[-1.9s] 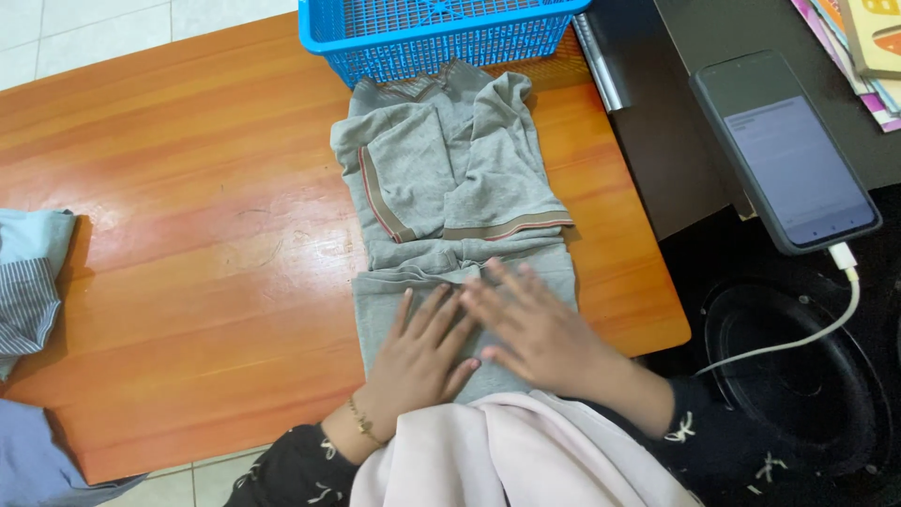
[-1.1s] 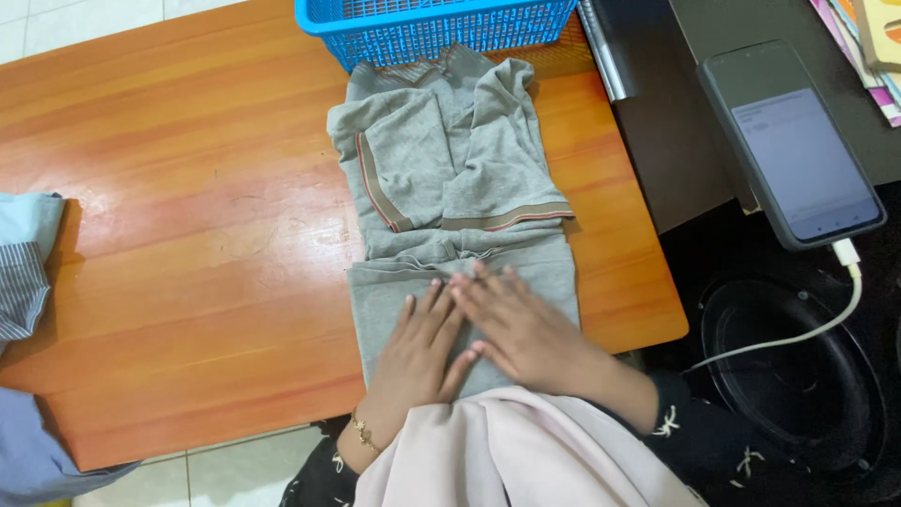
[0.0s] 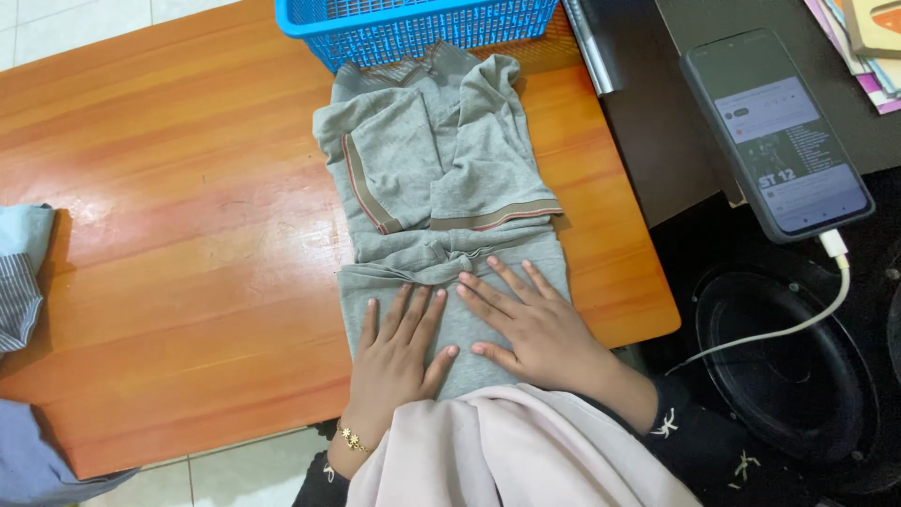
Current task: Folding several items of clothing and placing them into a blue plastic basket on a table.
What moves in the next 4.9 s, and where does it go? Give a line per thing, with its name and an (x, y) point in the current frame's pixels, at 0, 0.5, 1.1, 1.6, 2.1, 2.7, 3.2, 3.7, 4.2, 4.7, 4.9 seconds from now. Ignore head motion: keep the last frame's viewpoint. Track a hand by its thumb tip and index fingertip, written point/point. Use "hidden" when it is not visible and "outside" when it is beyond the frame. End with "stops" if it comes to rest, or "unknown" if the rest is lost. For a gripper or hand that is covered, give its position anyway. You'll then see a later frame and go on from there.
left hand: (453, 348)/(439, 291) (454, 348)/(439, 290) (456, 347)/(438, 290) (410, 344)/(382, 288) (413, 341)/(387, 294) (414, 340)/(390, 294) (413, 340)/(389, 293) (453, 342)/(435, 291) (392, 325)/(362, 285) (413, 332)/(392, 280) (398, 324)/(364, 278)
right hand: (473, 351)/(461, 288) (473, 352)/(462, 287) (469, 353)/(454, 293) (507, 332)/(502, 275) (769, 144)/(750, 70) (804, 119)/(797, 41) (806, 115)/(796, 41) (469, 326)/(440, 289) (525, 291)/(520, 248) (500, 324)/(494, 259) (509, 304)/(519, 241)

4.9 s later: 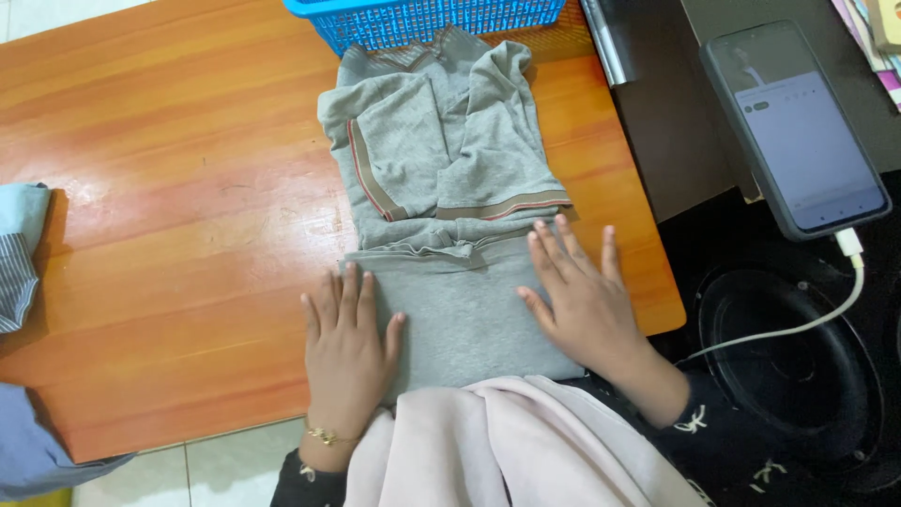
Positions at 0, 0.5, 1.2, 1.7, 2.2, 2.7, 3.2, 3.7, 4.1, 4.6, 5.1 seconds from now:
grey polo shirt: (452, 211) (452, 211) (452, 211) (452, 211) (452, 211) (452, 211) (452, 211) (452, 211) (461, 228) (463, 190) (462, 205)
left hand: (405, 315)/(371, 268) (461, 335)/(439, 275) (462, 335)/(440, 275) (459, 334)/(435, 275) (422, 331)/(396, 280) (412, 336)/(387, 279) (445, 365)/(434, 304) (379, 413)/(392, 369) (379, 369)/(379, 343) (351, 291)/(352, 287) (330, 275)/(352, 280)
right hand: (517, 297)/(529, 234) (497, 326)/(500, 258) (499, 327)/(509, 256) (474, 347)/(463, 280) (506, 316)/(508, 254) (512, 327)/(509, 261) (500, 357)/(479, 302) (588, 385)/(541, 322) (588, 383)/(548, 317) (589, 274)/(591, 255) (605, 237)/(597, 217)

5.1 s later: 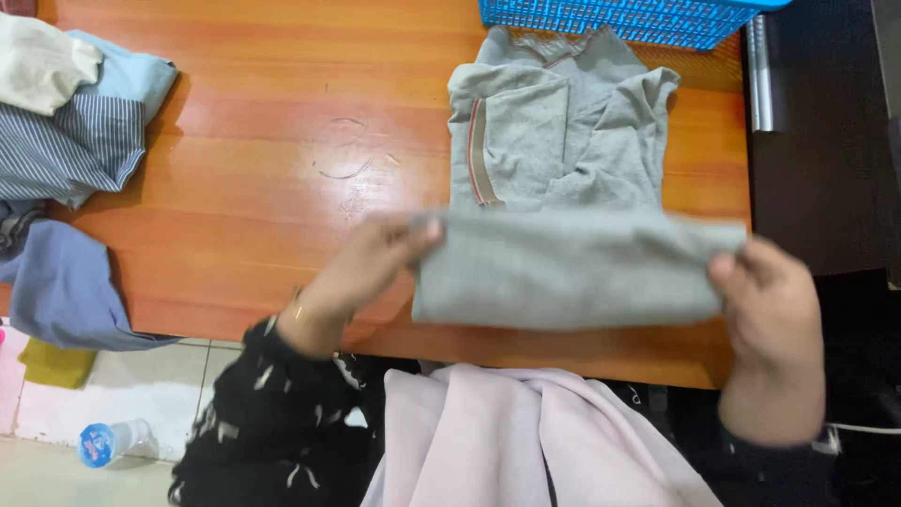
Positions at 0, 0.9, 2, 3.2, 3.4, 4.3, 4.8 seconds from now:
grey polo shirt: (566, 194) (564, 169) (575, 172) (543, 215) (542, 179) (543, 188) (550, 197)
left hand: (437, 227)/(449, 238) (460, 224)/(460, 223) (493, 228)/(468, 237) (444, 291)/(441, 239) (444, 259)/(439, 213) (523, 284)/(509, 217) (468, 332)/(479, 291)
right hand: (717, 264)/(708, 241) (667, 233)/(741, 174) (676, 261)/(716, 214) (629, 311)/(665, 239) (643, 282)/(684, 216) (559, 282)/(596, 210) (611, 348)/(598, 304)

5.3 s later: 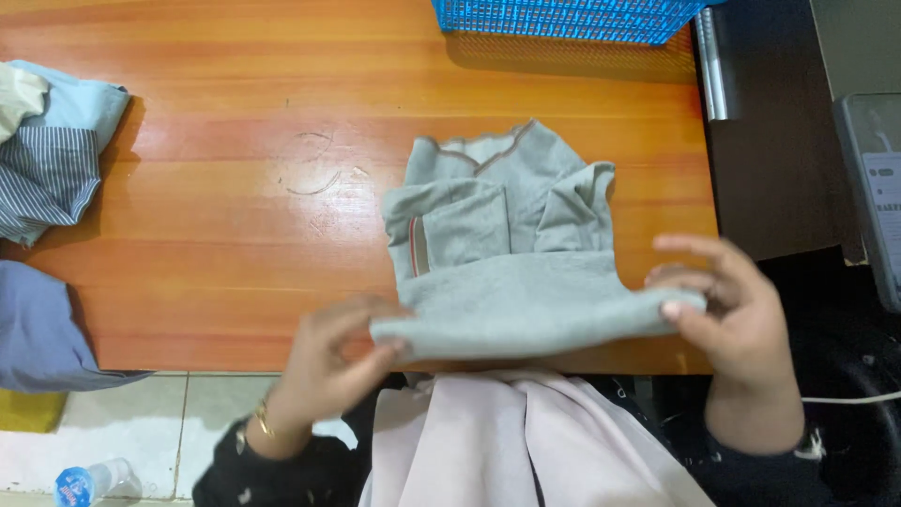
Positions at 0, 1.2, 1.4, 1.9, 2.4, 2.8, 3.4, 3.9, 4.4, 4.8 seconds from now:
grey polo shirt: (514, 253) (489, 175) (492, 172) (489, 181) (487, 185) (488, 204) (423, 250) outside outside (549, 32)
blue plastic basket: (570, 17) (570, 17) (570, 17) (570, 17) (570, 19) (570, 20) outside stops
left hand: (396, 338)/(405, 312) (491, 188)/(491, 143) (466, 176)/(440, 127) (428, 198)/(396, 180) (428, 201)/(382, 205) (416, 229)/(391, 201) (353, 301)/(342, 265) outside outside (477, 65)/(482, 43)
right hand: (664, 304)/(666, 249) (516, 182)/(531, 127) (542, 173)/(563, 125) (542, 175)/(562, 123) unknown

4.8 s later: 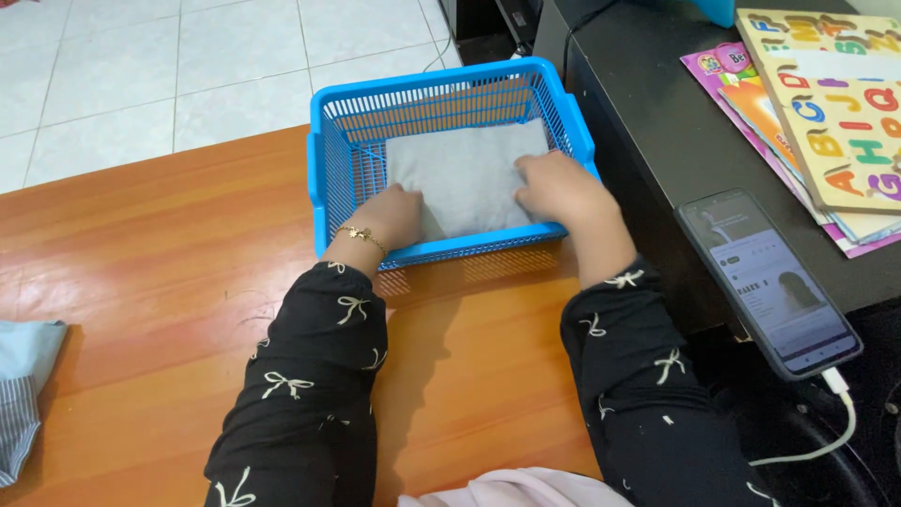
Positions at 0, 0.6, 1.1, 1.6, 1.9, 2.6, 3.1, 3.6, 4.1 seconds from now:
grey polo shirt: (469, 180) (468, 170) (471, 128) (481, 119) (488, 122) stops
blue plastic basket: (453, 165) (453, 165) (456, 112) (468, 106) (470, 105) (487, 120) stops
cream garment with yellow and blue trim: outside outside outside outside outside outside outside outside (131, 216)
blue and white striped shirt: (15, 427) (15, 427) (15, 427) (15, 427) (15, 427) (15, 427) (15, 427) (15, 427) outside
left hand: (412, 216)/(415, 196) (435, 215)/(413, 201) (429, 174)/(411, 164) (430, 159)/(421, 152) (397, 150)/(402, 127) outside outside (64, 280)/(54, 267) (47, 326)/outside
right hand: (520, 188)/(519, 158) (491, 181)/(501, 146) (467, 154)/(479, 163) (484, 139)/(497, 152) (483, 137)/(491, 143) (323, 332)/(304, 282) (326, 335)/(308, 288) stops

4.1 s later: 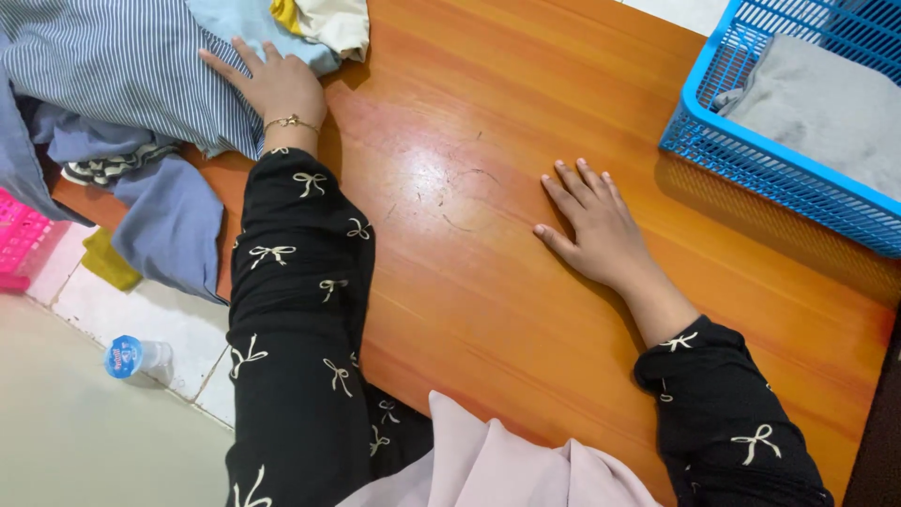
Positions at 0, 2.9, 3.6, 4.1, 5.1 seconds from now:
blue and white striped shirt: (134, 68) outside outside outside outside
light blue folded cloth: (260, 28) (260, 28) (260, 28) (260, 28) (478, 154)
left hand: (317, 72)/(279, 47) (222, 58)/(171, 4) (302, 101)/(276, 62) outside (417, 142)/(389, 123)
right hand: (538, 230)/(548, 176) (554, 226)/(566, 171) (556, 228)/(569, 171) (562, 232)/(577, 173) (558, 223)/(564, 174)

